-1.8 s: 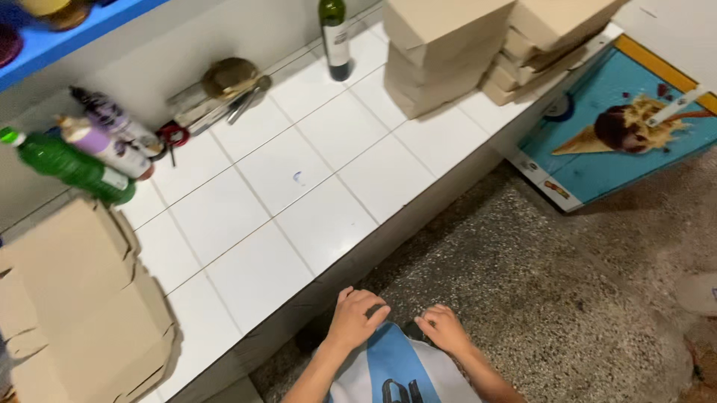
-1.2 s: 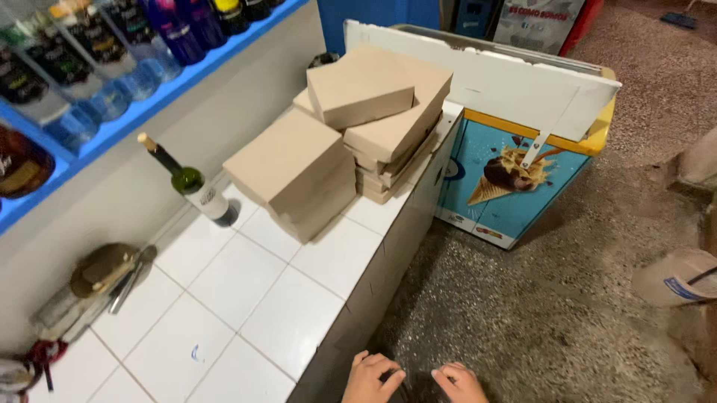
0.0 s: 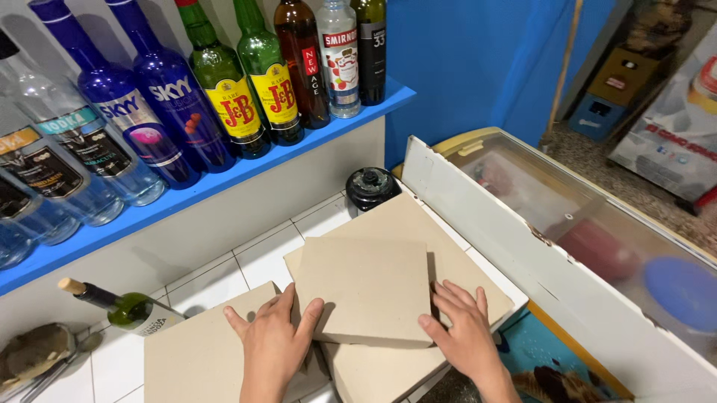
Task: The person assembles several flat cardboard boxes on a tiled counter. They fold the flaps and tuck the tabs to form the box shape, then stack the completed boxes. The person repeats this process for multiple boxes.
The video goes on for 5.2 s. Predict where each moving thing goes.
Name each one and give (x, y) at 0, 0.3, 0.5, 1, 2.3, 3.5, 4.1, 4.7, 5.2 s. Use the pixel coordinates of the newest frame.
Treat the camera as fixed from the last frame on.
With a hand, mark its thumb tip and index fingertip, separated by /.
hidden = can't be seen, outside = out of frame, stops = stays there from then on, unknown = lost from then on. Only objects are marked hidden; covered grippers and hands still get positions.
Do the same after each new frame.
small brown cardboard box: (365, 291) (371, 286) (370, 308) outside outside outside outside outside outside
left hand: (317, 300)/(295, 291) (323, 309)/(294, 284) (306, 351)/(286, 326) outside outside outside outside outside outside
right hand: (421, 314)/(428, 292) (429, 313)/(425, 299) (438, 326)/(435, 291) outside outside outside outside outside outside

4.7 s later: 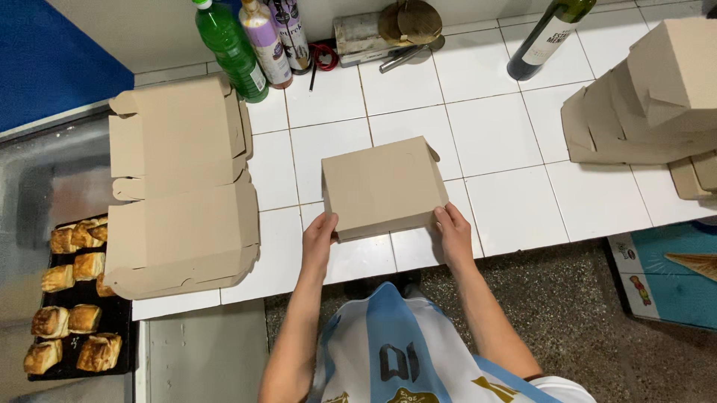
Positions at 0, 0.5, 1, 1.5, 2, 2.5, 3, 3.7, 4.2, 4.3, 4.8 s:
left hand: (335, 215)/(334, 212) (353, 232)/(324, 211) (346, 226)/(324, 222) (316, 210)/(327, 208) (333, 196)/(326, 183) (433, 178)/(421, 174) (415, 163)/(417, 168) (422, 150)/(418, 158) (402, 208)/(384, 181) (403, 213)/(385, 181) (356, 180)/(362, 175)
right hand: (434, 206)/(436, 195) (439, 202)/(440, 189) (468, 190)/(452, 184) (448, 188)/(447, 176) (441, 194)/(442, 183) (442, 189)/(428, 181) (420, 179)/(419, 173) (425, 190)/(422, 174) (421, 184)/(429, 164) (421, 184)/(428, 163) (434, 169)/(442, 149)

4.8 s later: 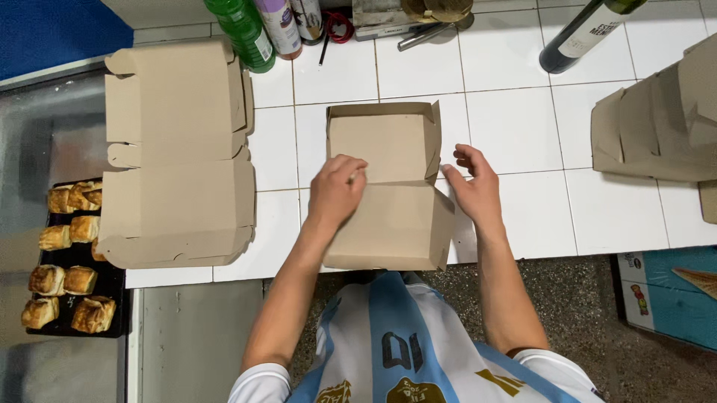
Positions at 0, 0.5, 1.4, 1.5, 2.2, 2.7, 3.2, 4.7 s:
left hand: (359, 171)/(367, 167) (336, 184)/(327, 168) (332, 182)/(335, 174) (332, 181)/(334, 175) (322, 177)/(325, 173) (329, 182)/(334, 175) (321, 198)/(317, 184) (338, 263)/(333, 246)
right hand: (444, 168)/(456, 147) (330, 170)/(332, 169) (341, 154)/(340, 154) (336, 155)/(335, 155) (342, 159)/(338, 145) (348, 164)/(339, 147) (339, 160)/(340, 142) (333, 274)/(334, 261)

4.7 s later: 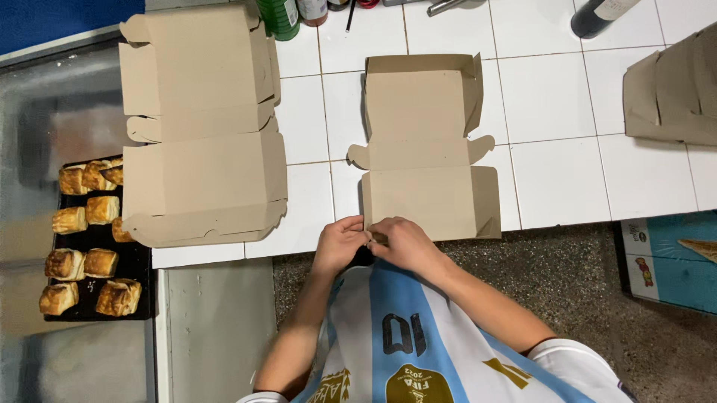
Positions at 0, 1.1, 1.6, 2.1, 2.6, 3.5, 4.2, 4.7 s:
small brown cardboard box: (420, 152) (427, 150) (428, 149) (427, 150) (431, 146) (428, 140) (431, 140) (426, 144)
left hand: (373, 236)/(365, 220) (361, 227)/(366, 204) (367, 211)/(366, 206) (361, 216)/(365, 211) (353, 206)/(351, 191) (483, 224)/(465, 212) (456, 241)/(465, 214) (457, 237)/(457, 229)
right hand: (371, 247)/(369, 234) (377, 236)/(376, 228) (378, 236)/(380, 229) (382, 236)/(380, 231) (383, 254)/(377, 247) (470, 243)/(472, 219) (467, 215)/(467, 210) (463, 219)/(472, 214)

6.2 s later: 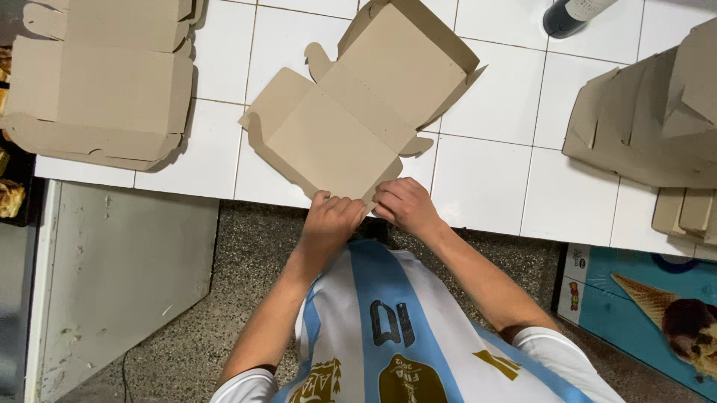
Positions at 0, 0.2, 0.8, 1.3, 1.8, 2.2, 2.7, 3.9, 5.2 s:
small brown cardboard box: (366, 103) (366, 104) (365, 97) (357, 93) (353, 93) (357, 104) (325, 126) (332, 110) (343, 87)
left hand: (364, 204)/(358, 209) (359, 208)/(356, 214) (358, 219)/(353, 217) (372, 228)/(383, 209) (321, 194)/(309, 164) (338, 200)/(339, 178) (259, 164)/(260, 142) (328, 206)/(327, 204) (356, 181)/(362, 162)
right hand: (370, 203)/(376, 198) (370, 206)/(376, 197) (384, 196)/(384, 192) (362, 193)/(372, 161) (390, 183)/(392, 153) (345, 177)/(368, 152) (377, 160)/(384, 137) (337, 213)/(345, 210) (389, 201)/(392, 189)

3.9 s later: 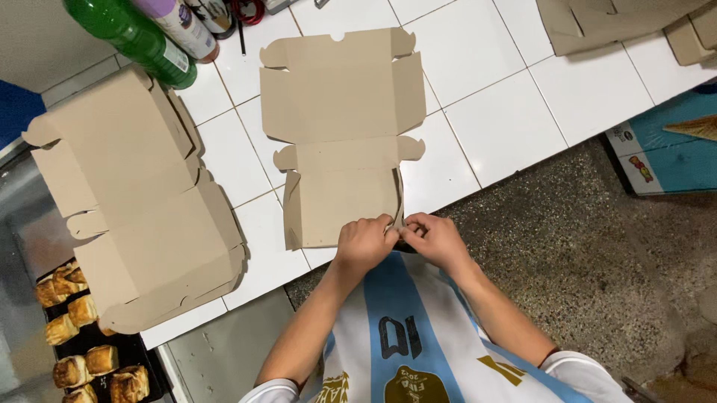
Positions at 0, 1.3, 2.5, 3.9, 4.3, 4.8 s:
small brown cardboard box: (345, 151) (349, 127) (344, 122) (347, 115) (351, 116) (350, 125)
left hand: (391, 230)/(387, 229) (410, 194)/(404, 176) (318, 223)/(322, 214) (330, 197)/(321, 175) (353, 212)/(322, 181) (299, 137)/(280, 138)
right hand: (403, 231)/(406, 224) (441, 193)/(436, 182) (337, 226)/(337, 217) (396, 197)/(409, 165) (417, 159)/(430, 141) (379, 70)/(389, 60)

